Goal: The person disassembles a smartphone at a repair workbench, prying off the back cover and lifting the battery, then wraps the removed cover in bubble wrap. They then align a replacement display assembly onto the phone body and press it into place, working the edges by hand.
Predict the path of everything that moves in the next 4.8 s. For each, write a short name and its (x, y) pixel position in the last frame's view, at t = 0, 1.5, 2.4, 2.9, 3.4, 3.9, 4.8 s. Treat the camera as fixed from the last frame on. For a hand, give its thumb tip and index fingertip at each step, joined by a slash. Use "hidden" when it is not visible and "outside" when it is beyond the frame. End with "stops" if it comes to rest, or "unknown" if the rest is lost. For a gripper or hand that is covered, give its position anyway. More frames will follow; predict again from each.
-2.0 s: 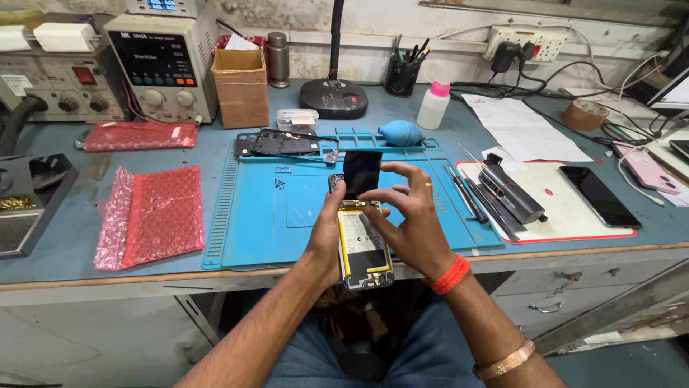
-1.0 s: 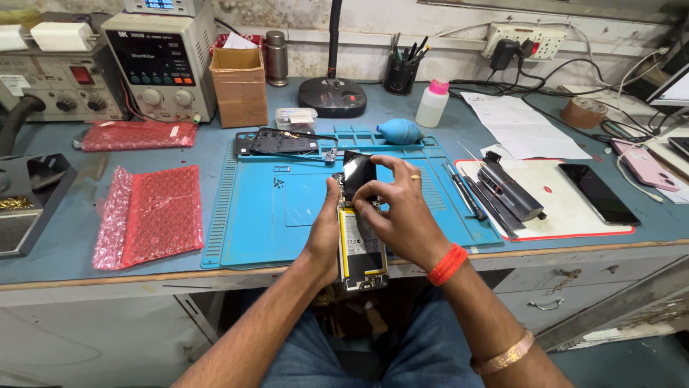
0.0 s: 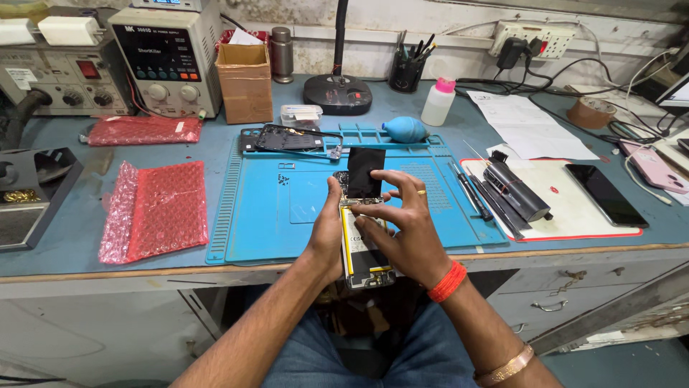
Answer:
opened smartphone with yellow-edged battery: (364, 230) (333, 199) (341, 190) (341, 197) (342, 200) (342, 202) (337, 213)
left hand: (328, 177)/(381, 195) (275, 174)/(307, 146) (254, 173)/(292, 147) (255, 169)/(298, 151) (261, 162)/(299, 154) (292, 147)/(312, 158) (304, 197)/(290, 194)
right hand: (360, 222)/(352, 206) (352, 258)/(394, 176) (377, 235)/(399, 164) (377, 238)/(396, 167) (379, 239)/(395, 168) (378, 239)/(395, 169) (381, 243)/(386, 175)

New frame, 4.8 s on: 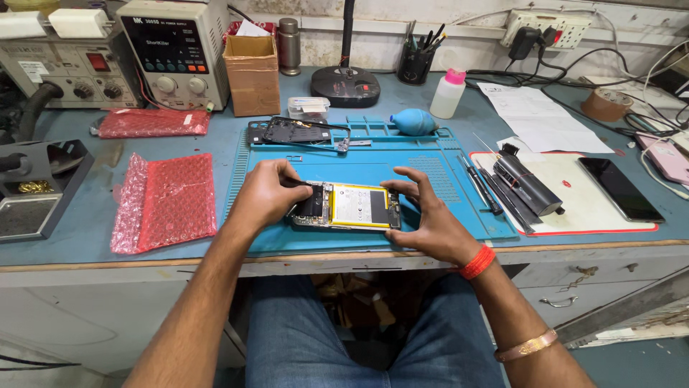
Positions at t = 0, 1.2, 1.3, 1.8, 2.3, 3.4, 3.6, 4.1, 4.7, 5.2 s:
pink bubble wrap pouch: (166, 202) (166, 202) (166, 202) (166, 202) (178, 192) (375, 185) (386, 201) (393, 211) (377, 206) (390, 201)
left hand: (310, 190)/(297, 187) (301, 204)/(294, 185) (300, 205)/(294, 188) (219, 177)/(204, 160) (218, 196)/(165, 150) (356, 185)/(374, 176) (363, 192)/(378, 186) (379, 209)/(374, 167) (363, 203)/(356, 156) (376, 196)/(365, 154)
right hand: (388, 237)/(394, 168) (387, 237)/(388, 179) (386, 236)/(388, 181) (387, 237)/(389, 184) (393, 235)/(394, 182) (412, 198)/(398, 188) (428, 205)/(410, 210) (434, 214)/(423, 232) (435, 212)/(424, 243) (438, 259)/(422, 254)

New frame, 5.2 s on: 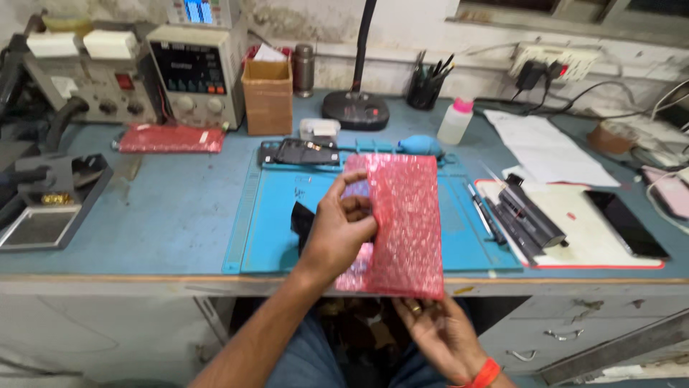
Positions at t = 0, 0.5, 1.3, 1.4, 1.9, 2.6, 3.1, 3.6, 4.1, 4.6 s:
pink bubble wrap pouch: (395, 224) (399, 225) (379, 223) (376, 223) (369, 212) (368, 221) stops
left hand: (381, 219)/(372, 176) (385, 219)/(378, 177) (360, 217)/(359, 171) (358, 219)/(358, 173) (351, 211)/(346, 166) (354, 214)/(349, 177) (358, 215)/(354, 177) (360, 214)/(354, 177) (354, 217)/(350, 180) (350, 214)/(344, 172)
right hand: (441, 283)/(425, 277) (443, 282)/(427, 276) (427, 305)/(423, 308) (446, 243)/(434, 238) (403, 201)/(407, 171) (403, 207)/(405, 190) (406, 208)/(410, 189) (406, 210)/(407, 190) (399, 215)/(400, 195) (400, 213)/(396, 193)

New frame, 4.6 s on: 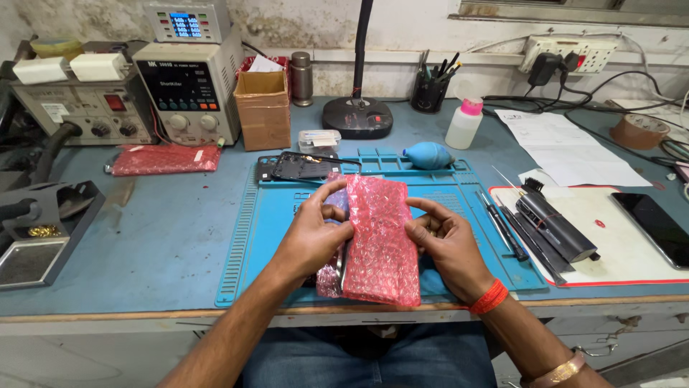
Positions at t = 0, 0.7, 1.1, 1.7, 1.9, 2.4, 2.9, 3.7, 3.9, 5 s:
pink bubble wrap pouch: (372, 239) (392, 230) (401, 211) (426, 198) (418, 202) stops
replacement display assembly: (361, 237) (340, 220) (313, 189) (340, 188) (344, 190) (370, 204) (367, 215) (356, 226) (350, 223) (354, 206)
clear plastic sleeve: hidden (338, 220) (313, 189) (340, 188) (344, 190) (370, 204) (367, 215) (356, 226) (350, 223) (354, 206)
left hand: (354, 229)/(346, 184) (332, 207)/(317, 167) (295, 179)/(292, 147) (321, 186)/(303, 152) (331, 195)/(315, 156) (357, 209)/(348, 168) (392, 224)/(325, 172) (329, 193)/(393, 195) (327, 199)/(383, 188) (349, 197)/(345, 173)
right hand: (408, 226)/(403, 204) (425, 215)/(421, 196) (448, 203)/(444, 188) (453, 205)/(458, 186) (444, 210)/(454, 190) (428, 216)/(412, 206) (384, 267)/(375, 236) (408, 241)/(404, 214) (395, 243)/(396, 214) (401, 252)/(387, 237)

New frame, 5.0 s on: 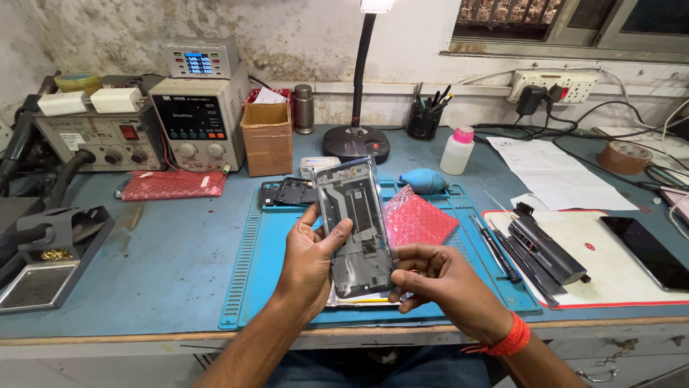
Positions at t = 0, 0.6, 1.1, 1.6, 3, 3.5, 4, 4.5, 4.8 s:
replacement display assembly: (354, 228) (348, 223) (345, 221) (348, 217) (355, 208) (365, 216) (372, 214) (384, 214) (409, 197)
clear plastic sleeve: (354, 228) (348, 223) (346, 221) (349, 217) (356, 207) (364, 215) (353, 206) (266, 181) (180, 251)
left hand: (349, 220)/(345, 197) (335, 212)/(332, 195) (332, 211)/(329, 193) (326, 206)/(333, 189) (342, 221)/(329, 192) (296, 197)/(311, 195) (287, 192)/(300, 188) (198, 164)/(211, 163) (174, 185)/(169, 180)
right hand: (399, 274)/(386, 259) (409, 260)/(392, 246) (412, 252)/(395, 254) (403, 260)/(390, 273) (415, 248)/(403, 248) (428, 240)/(421, 246) (436, 235)/(431, 237) (446, 227)/(442, 227) (467, 216)/(460, 215)

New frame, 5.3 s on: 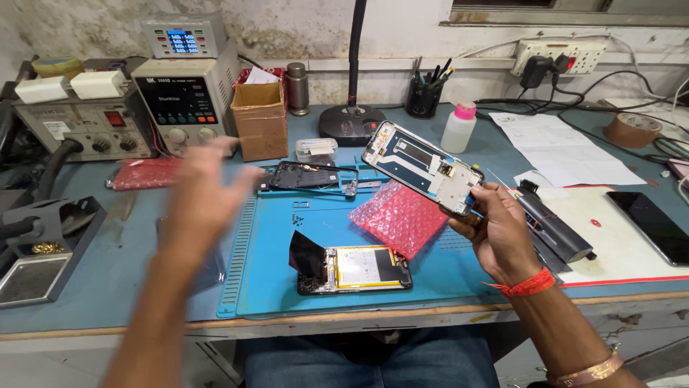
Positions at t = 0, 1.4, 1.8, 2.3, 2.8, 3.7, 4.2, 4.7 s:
pink bubble wrap pouch: (398, 218) (174, 233) (168, 216) stops
replacement display assembly: (422, 170) (402, 185) (392, 196) (388, 277) (388, 276) (380, 254) (371, 244) (361, 229)
left hand: (256, 175)/(232, 146) (237, 270)/(195, 221) (211, 248)/(183, 196) (358, 190)/(389, 199) (375, 211)/(431, 229) (360, 205)/(403, 215) (339, 199)/(382, 196) (358, 219)/(351, 176)
right hand: (481, 188)/(475, 187) (460, 197)/(456, 199) (451, 202)/(444, 203) (442, 212)/(430, 223) (436, 207)/(419, 205) (400, 260)/(406, 252) (408, 267)/(414, 223) (359, 326)/(443, 207)

